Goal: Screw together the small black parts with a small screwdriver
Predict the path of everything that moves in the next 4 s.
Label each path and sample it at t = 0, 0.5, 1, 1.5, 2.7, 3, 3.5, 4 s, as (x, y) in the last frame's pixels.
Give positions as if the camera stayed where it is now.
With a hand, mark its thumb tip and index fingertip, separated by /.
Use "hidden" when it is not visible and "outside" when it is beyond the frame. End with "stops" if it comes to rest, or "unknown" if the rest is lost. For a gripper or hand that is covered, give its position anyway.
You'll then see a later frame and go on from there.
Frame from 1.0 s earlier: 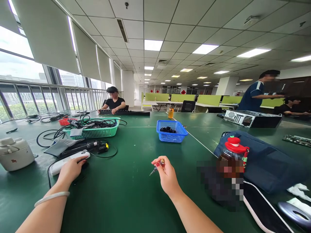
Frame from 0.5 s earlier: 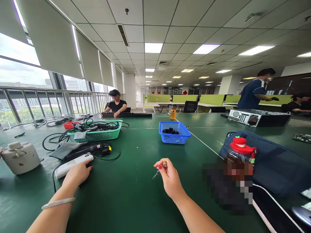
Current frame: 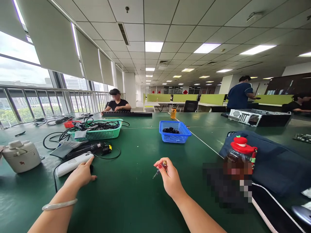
left hand: (93, 175)/(92, 156) (86, 177)/(91, 158) unknown

